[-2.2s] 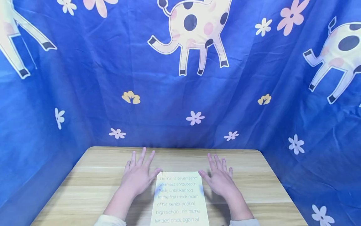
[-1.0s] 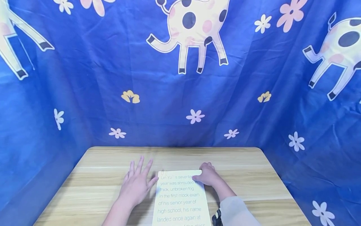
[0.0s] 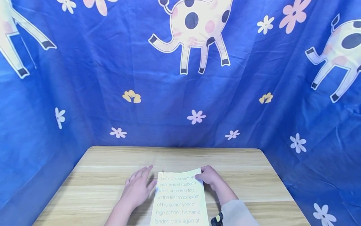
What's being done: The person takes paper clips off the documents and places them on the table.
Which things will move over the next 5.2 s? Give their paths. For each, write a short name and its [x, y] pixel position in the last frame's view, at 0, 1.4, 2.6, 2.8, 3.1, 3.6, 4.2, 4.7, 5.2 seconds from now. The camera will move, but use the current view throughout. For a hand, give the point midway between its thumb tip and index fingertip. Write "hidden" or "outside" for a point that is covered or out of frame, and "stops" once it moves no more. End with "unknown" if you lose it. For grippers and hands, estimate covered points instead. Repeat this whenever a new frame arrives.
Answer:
red paper clip: [163, 173] [160, 172] [160, 173] [160, 173] [159, 172] [154, 168] [145, 171] [145, 176] [145, 175]
left hand: [144, 173] [151, 173] [151, 174] [151, 174] [150, 172] [145, 170] [137, 173] [136, 177] [136, 176]

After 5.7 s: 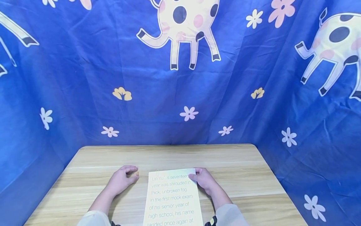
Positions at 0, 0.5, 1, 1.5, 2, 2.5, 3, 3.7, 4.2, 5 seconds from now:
yellow paper clip: [157, 173] [157, 173] [157, 173] [157, 173] [156, 171] [157, 172] [157, 173] [157, 172] [156, 170] [150, 167]
left hand: [128, 175] [119, 167] [129, 163] [142, 169] [147, 171] [149, 172] [149, 174] [148, 173] [146, 172] [141, 169]

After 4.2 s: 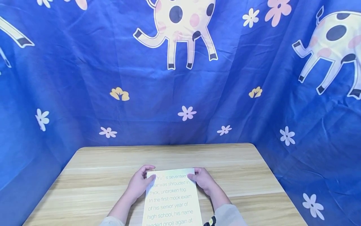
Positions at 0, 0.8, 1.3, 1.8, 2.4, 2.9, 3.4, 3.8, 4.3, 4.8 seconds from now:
yellow paper clip: [154, 170] [149, 167] [138, 167] [139, 171] [140, 173] stops
left hand: [145, 172] [139, 169] [129, 168] [130, 172] [132, 174] [132, 174] [128, 172] [118, 166] [122, 168] [124, 169]

